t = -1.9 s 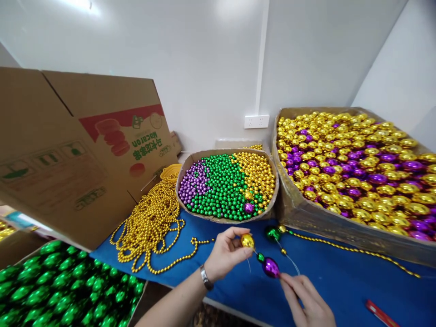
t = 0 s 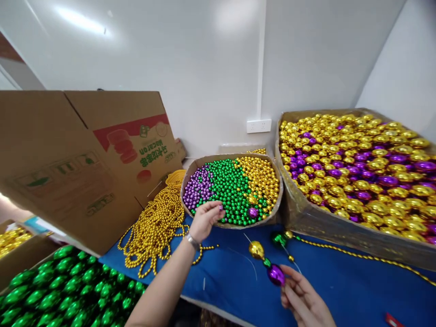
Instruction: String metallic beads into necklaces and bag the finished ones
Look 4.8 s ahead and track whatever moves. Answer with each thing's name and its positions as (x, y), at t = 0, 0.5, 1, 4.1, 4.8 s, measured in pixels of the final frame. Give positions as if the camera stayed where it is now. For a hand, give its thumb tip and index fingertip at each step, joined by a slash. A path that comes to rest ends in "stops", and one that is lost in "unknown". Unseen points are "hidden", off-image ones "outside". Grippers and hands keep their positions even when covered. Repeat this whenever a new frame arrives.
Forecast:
bead necklace strand: (277, 251) (279, 254) (279, 254) (274, 241) (273, 240)
beading needle with thread: (283, 282) (286, 282) (286, 285) (264, 265) (256, 280)
medium gold bead: (256, 250) (256, 250) (255, 252) (244, 246) (244, 246)
small purple bead: (221, 207) (241, 232) (242, 235) (249, 256) (249, 256)
large green bead: hidden hidden hidden (145, 252) (224, 251)
left hand: (219, 207)/(222, 203) (241, 230)/(244, 226) (242, 232)/(244, 229) (140, 255)/(141, 245) (215, 238)/(230, 237)
right hand: (286, 282)/(281, 266) (290, 282)/(284, 268) (290, 285)/(285, 272) (279, 306)/(269, 293) (282, 321)/(269, 305)

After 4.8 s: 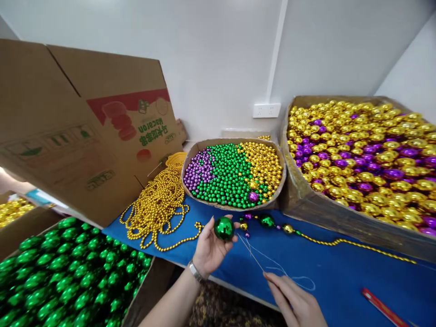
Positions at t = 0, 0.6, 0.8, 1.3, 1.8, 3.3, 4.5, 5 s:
bead necklace strand: (267, 222) (267, 222) (267, 222) (267, 222) (267, 222) (267, 222) (272, 222) (285, 227)
beading needle with thread: (253, 255) (253, 256) (258, 261) (263, 262) (252, 240) (276, 231) (291, 262) (283, 237)
large green bead: (224, 229) (224, 233) (238, 245) (245, 247) (265, 254) (291, 249) (284, 251) (281, 252)
small gold bead: hidden hidden hidden hidden hidden (271, 212) (277, 237) (277, 239)
left hand: (216, 217)/(231, 217) (216, 217)/(231, 223) (232, 229)/(244, 232) (249, 252)/(252, 233) (235, 209)/(235, 200) (269, 210)/(268, 207) (278, 232)/(275, 233) (279, 215)/(282, 215)
right hand: (275, 289)/(263, 276) (281, 286)/(267, 272) (281, 282)/(267, 269) (281, 280)/(268, 267) (284, 281)/(274, 268) (306, 277)/(294, 264) (296, 269)/(288, 259) (288, 249)/(278, 243)

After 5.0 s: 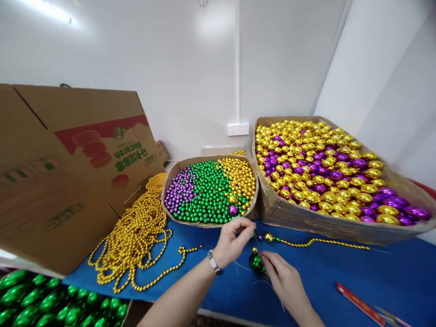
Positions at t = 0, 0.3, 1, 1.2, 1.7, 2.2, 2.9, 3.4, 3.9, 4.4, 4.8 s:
bead necklace strand: (260, 237) (249, 233) stops
beading needle with thread: (259, 247) (265, 241) (250, 249) (249, 253) (248, 257) (248, 259) (251, 263) (253, 263) (246, 244) stops
large green bead: (258, 263) (240, 261) stops
medium purple bead: (233, 210) (235, 210) (229, 229) (227, 233) (229, 238) (230, 239) (233, 243) (248, 254) (257, 260) stops
left hand: (251, 226)/(254, 225) (239, 216)/(238, 207) (231, 231)/(232, 222) (230, 235)/(231, 224) (237, 245)/(234, 229) (240, 248)/(234, 232) (242, 253)/(235, 234) (238, 240)/(234, 222) (234, 217)/(235, 215) (233, 225)/(234, 222) (237, 228)/(236, 223)
right hand: (265, 259)/(258, 254) (270, 263)/(262, 254) (270, 277)/(263, 268) (270, 281)/(261, 271) (271, 281)/(261, 269) (265, 280)/(257, 271) (265, 281)/(257, 273) (265, 279)/(258, 273) stops

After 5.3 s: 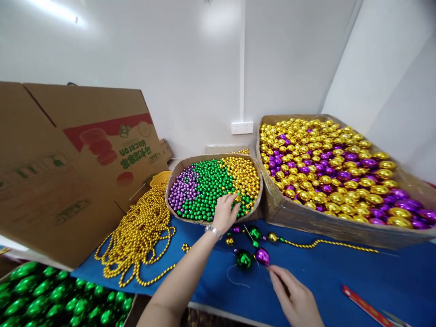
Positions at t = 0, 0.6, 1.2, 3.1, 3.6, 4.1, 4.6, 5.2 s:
beading needle with thread: (251, 238) (249, 238) (249, 240) hidden (263, 270) (267, 271) (268, 274) (269, 255)
medium purple bead: (262, 257) (259, 257) (260, 259) hidden (257, 263) (260, 265) (261, 266) (271, 282)
small green bead: (255, 244) (253, 245) (253, 247) hidden (250, 253) (250, 253) (252, 255) hidden
medium gold bead: (237, 198) (237, 217) (238, 222) hidden (240, 242) (241, 243) (242, 243) (268, 270)
small purple bead: hidden hidden hidden hidden (213, 203) (231, 227) (235, 231) hidden
left hand: (240, 205)/(240, 197) (234, 213)/(235, 208) (237, 221)/(237, 214) (194, 192)/(197, 189) (211, 201)/(213, 198) (231, 225)/(232, 225) (237, 233)/(233, 228) (267, 250)/(270, 254)

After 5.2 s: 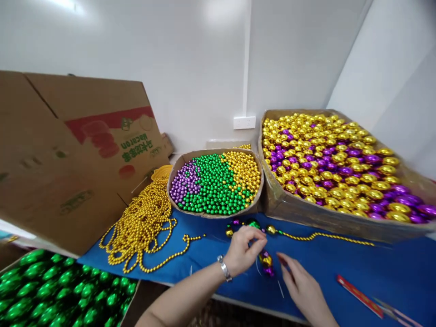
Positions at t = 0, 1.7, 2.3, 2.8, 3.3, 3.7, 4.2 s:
bead necklace strand: (254, 226) (237, 226) (237, 226) (238, 227) (252, 226) stops
beading needle with thread: (267, 245) (424, 249) (348, 233) (274, 236) (244, 260) (245, 262) (243, 260)
medium purple bead: (268, 271) (228, 259) stops
medium gold bead: (266, 260) (247, 270) stops
large green bead: hidden hidden hidden (137, 247) (219, 232) (223, 232) (225, 231)
left hand: (266, 241)/(268, 244) (193, 245)/(195, 233) unknown
right hand: (282, 266)/(276, 255) (402, 250)/(392, 254) (344, 253)/(332, 249) (283, 269)/(274, 257) (269, 290)/(258, 279) (267, 289)/(257, 278) (266, 288)/(255, 277)

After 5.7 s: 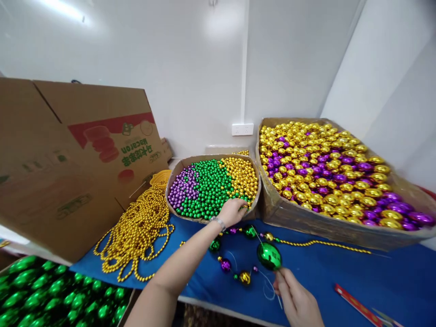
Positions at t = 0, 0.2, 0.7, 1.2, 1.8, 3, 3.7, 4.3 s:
bead necklace strand: (249, 232) (249, 232) (249, 232) (249, 232) (253, 233) (258, 228) (258, 229) (242, 229)
beading needle with thread: (258, 237) (260, 237) (259, 238) (255, 241) (275, 267) (291, 229) (299, 238) (273, 243)
large green bead: (269, 256) (271, 257) (269, 256) (266, 257) (266, 257) (295, 258) (295, 260) (290, 268)
small gold bead: hidden hidden hidden (247, 222) (258, 243) hidden hidden hidden
left hand: (246, 209)/(250, 208) (247, 210)/(251, 214) (248, 207)/(249, 205) (246, 221)/(245, 218) (259, 236)/(256, 233) (296, 195)/(300, 193) (293, 198)/(301, 199) (231, 203)/(232, 196)
right hand: (278, 276)/(273, 277) (281, 278)/(276, 278) (281, 277)/(275, 275) (282, 280)/(275, 272) (280, 275)/(274, 267) (304, 251)/(288, 246) (307, 261)/(295, 255) (284, 271)/(274, 265)

